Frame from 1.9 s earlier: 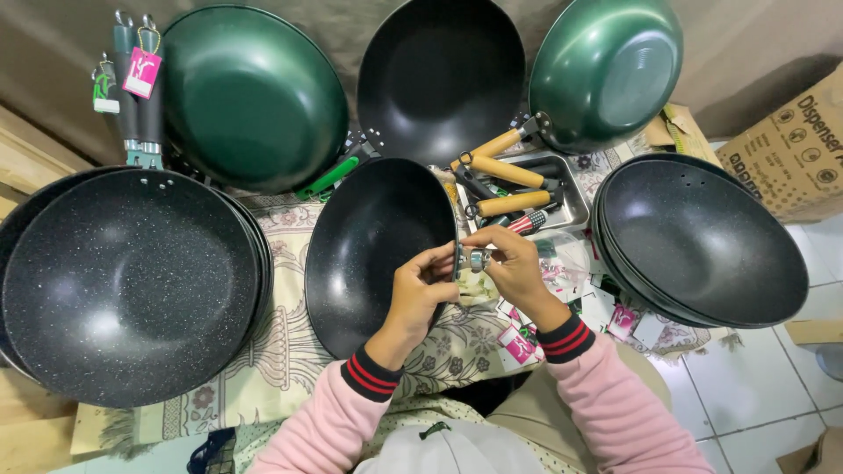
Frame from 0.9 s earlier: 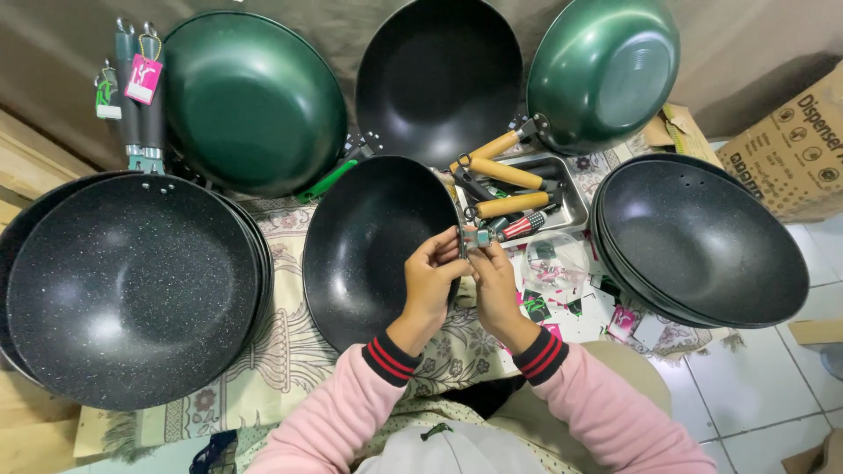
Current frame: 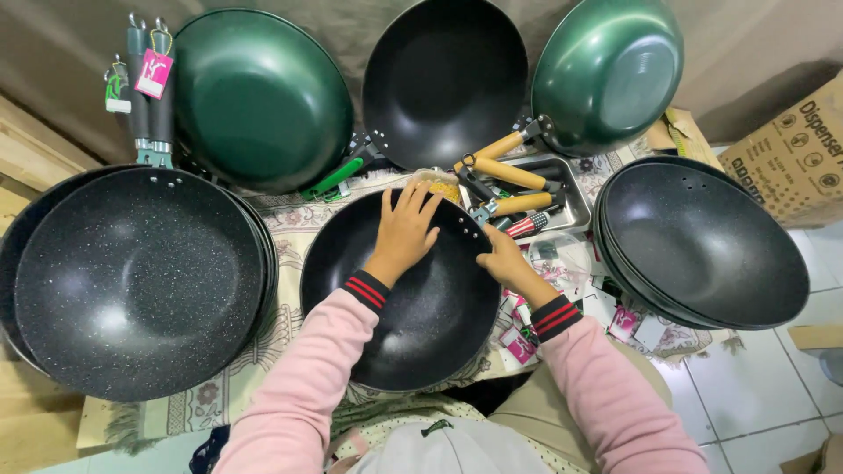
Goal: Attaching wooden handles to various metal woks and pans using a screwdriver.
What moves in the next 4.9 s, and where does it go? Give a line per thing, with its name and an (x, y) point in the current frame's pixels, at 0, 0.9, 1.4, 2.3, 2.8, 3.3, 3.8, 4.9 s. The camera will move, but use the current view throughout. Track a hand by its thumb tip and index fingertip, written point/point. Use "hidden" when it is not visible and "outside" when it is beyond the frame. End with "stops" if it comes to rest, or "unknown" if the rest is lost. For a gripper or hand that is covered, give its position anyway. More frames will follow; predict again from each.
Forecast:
red and white striped screwdriver: (523, 228) (523, 228) (516, 229) hidden hidden (402, 240) (368, 255) (367, 256)
left hand: (434, 229)/(440, 194) (340, 229)/(332, 215) (423, 230)/(424, 208) (496, 248)/(496, 239) (437, 261)/(441, 241) (400, 263)/(390, 241) (387, 284)/(370, 248) (389, 283)/(368, 247)
right hand: (475, 261)/(469, 224) (472, 246)/(466, 225) (526, 236)/(513, 223) (508, 238)/(500, 222) (516, 210)/(504, 196) (404, 229)/(410, 205) (376, 264)/(380, 238) (375, 260)/(378, 238)

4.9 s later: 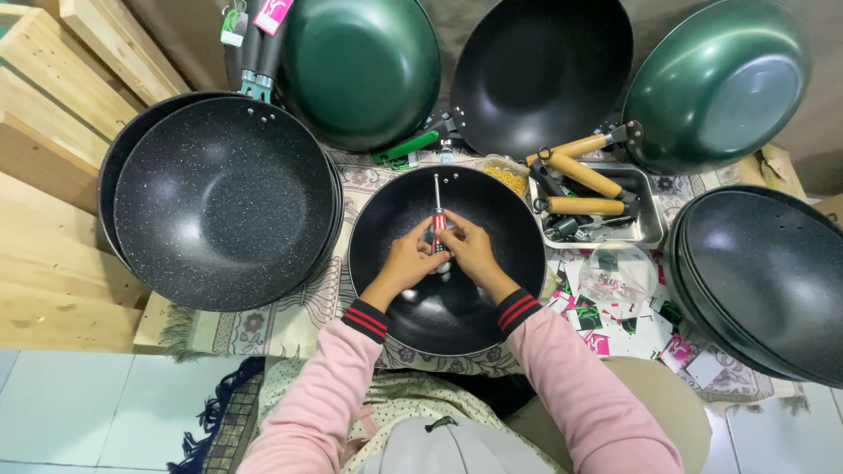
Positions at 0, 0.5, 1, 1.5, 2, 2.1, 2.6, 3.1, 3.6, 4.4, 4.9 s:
right hand: (437, 232)/(443, 212) (437, 226)/(441, 221) (428, 234)/(428, 236) (424, 250)/(427, 241) (428, 247)/(432, 237) (430, 247)/(433, 238) (425, 249)/(431, 236) (426, 245)/(430, 235) (430, 242)/(433, 235) stops

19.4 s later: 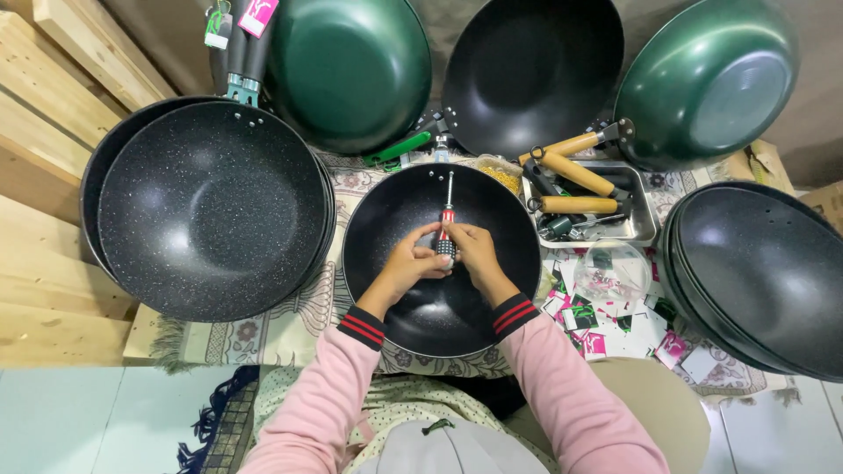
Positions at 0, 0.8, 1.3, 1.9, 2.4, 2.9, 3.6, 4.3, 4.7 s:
black wok with metal handle bracket: (441, 259) (441, 259) (441, 259) (430, 255) (428, 259) (423, 282) stops
red and white striped screwdriver: (447, 220) (461, 210) (567, 199) (548, 212) (549, 208) (568, 217) stops
black pan handle: (541, 182) (541, 182) (541, 182) (541, 182) (541, 182) (541, 182) (564, 185) (586, 188) (588, 182)
left hand: (453, 260)/(440, 226) (470, 258)/(455, 213) (551, 240)/(551, 197) (532, 286)/(549, 248) (498, 183)/(478, 142) (523, 246)/(513, 204) (572, 183)/(580, 167) (577, 181)/(572, 177) (595, 172)/(579, 172)
right hand: (443, 224)/(442, 234) (453, 221)/(455, 223) (555, 215)/(562, 212) (547, 222)/(559, 217) (554, 214)/(569, 209) (586, 203)/(591, 202) (586, 190)/(589, 167) (588, 178)/(600, 173) (591, 173)/(591, 172)

